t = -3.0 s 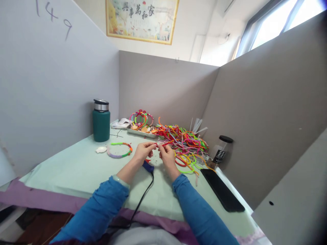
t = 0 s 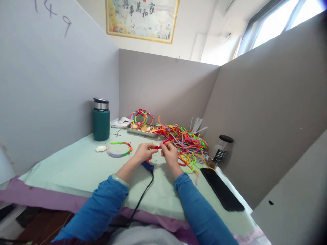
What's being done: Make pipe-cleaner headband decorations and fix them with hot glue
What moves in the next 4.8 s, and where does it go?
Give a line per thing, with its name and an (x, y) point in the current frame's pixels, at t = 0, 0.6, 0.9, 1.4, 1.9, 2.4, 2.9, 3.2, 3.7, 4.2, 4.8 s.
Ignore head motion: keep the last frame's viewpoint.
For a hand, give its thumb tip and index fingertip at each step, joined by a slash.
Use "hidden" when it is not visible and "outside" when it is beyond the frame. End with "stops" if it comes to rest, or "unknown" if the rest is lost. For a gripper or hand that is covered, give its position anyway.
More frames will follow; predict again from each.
left hand: (158, 151)/(158, 151) (157, 146)/(155, 150) (156, 151)/(156, 154) (158, 147)/(158, 146) (156, 148)/(156, 152) (159, 149)/(158, 146) (157, 144)/(153, 150) (156, 149)/(154, 153) (159, 149)/(158, 145) (156, 146)/(153, 151) (158, 151)/(158, 150)

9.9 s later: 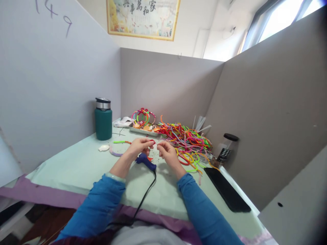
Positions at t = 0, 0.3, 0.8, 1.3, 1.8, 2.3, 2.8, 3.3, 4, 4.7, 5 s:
red pipe-cleaner coil: (153, 142) (132, 138) (124, 151) (130, 144) (132, 144) (133, 145) stops
blue hot glue gun: (145, 160) (144, 158) (158, 143) (153, 145) (150, 147) (148, 149) stops
left hand: (154, 142)/(152, 146) (136, 138)/(133, 142) (127, 151)/(126, 154) (130, 145)/(131, 145) (132, 144)/(133, 143) (134, 145)/(132, 143) stops
right hand: (157, 147)/(157, 148) (145, 168)/(148, 158) (155, 151)/(153, 146) (153, 155)/(149, 152) (150, 156)/(148, 156) (147, 159)/(147, 163) (147, 159)/(149, 166) stops

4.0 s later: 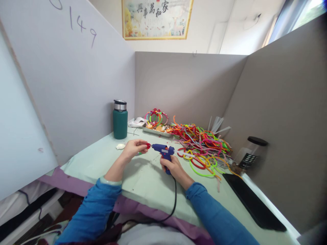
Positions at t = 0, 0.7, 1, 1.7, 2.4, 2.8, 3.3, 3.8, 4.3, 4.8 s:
red pipe-cleaner coil: (148, 146) (148, 146) (149, 146) (148, 146) (149, 146) (149, 146) (148, 145) (109, 126) (113, 131) (138, 140)
blue hot glue gun: (165, 150) (164, 151) (163, 151) (163, 151) (163, 152) (163, 152) (162, 152) (113, 156) (119, 156) (119, 156)
multicolored pipe-cleaner headband: (139, 153) (139, 153) (139, 153) (139, 153) (139, 153) (139, 153) (139, 153) (139, 153) (139, 153) (129, 151)
left hand: (149, 146)/(148, 144) (149, 146)/(148, 144) (149, 145)/(148, 144) (150, 146)/(148, 144) (150, 146)/(148, 144) (150, 146)/(148, 144) (149, 145)/(147, 144) (109, 128)/(108, 125) (112, 131)/(112, 129) (138, 140)/(138, 138)
right hand: (162, 160)/(164, 167) (161, 161)/(164, 169) (161, 161)/(163, 168) (160, 160)/(163, 168) (160, 162)/(164, 170) (160, 161)/(164, 169) (160, 161)/(163, 168) (121, 163)/(128, 156) (139, 147)/(137, 147) (146, 154)/(142, 155)

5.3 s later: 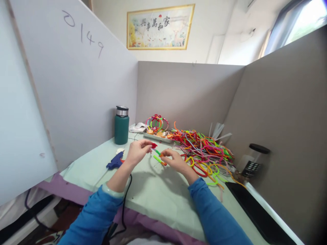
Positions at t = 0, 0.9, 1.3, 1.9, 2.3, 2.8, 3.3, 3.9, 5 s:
red pipe-cleaner coil: (154, 146) (157, 145) (158, 149) (160, 147) (166, 146) (168, 149) (169, 149) (169, 149) (164, 146)
multicolored pipe-cleaner headband: (158, 156) (161, 155) (162, 156) (162, 156) (166, 153) (167, 159) stops
left hand: (152, 145)/(153, 145) (153, 147)/(157, 147) (154, 150)/(159, 151) (161, 150)/(162, 148) (168, 147)/(165, 150) (168, 146)/(165, 154) (168, 148)/(167, 150) (168, 148)/(168, 150) (165, 149)/(168, 147)
right hand: (162, 158)/(160, 157) (164, 158)/(163, 157) (164, 157)/(163, 157) (167, 157)/(165, 156) (175, 149)/(173, 143) (169, 152)/(167, 149) (168, 153)/(168, 151) (168, 152)/(169, 151) (173, 150)/(171, 150)

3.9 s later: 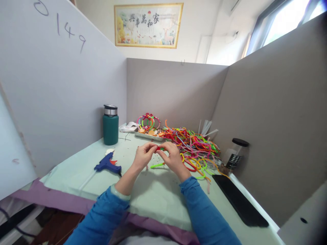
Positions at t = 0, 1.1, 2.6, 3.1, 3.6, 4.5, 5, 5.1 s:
red pipe-cleaner coil: (158, 147) (154, 145) (150, 141) (148, 146) (149, 139) (157, 142) stops
multicolored pipe-cleaner headband: (157, 158) (158, 156) (158, 149) (157, 147) (157, 146) (159, 153) stops
left hand: (157, 147)/(158, 148) (154, 147)/(157, 145) (151, 147)/(151, 147) (149, 145)/(151, 143) (148, 142)/(149, 141) (154, 146)/(154, 148) (156, 147)/(155, 151) (156, 146)/(155, 152)
right hand: (157, 151)/(158, 149) (163, 148)/(161, 148) (169, 145)/(167, 146) (168, 146)/(165, 144) (167, 147)/(165, 145) (166, 145)/(165, 141) (167, 145)/(164, 144) (167, 144)/(164, 144)

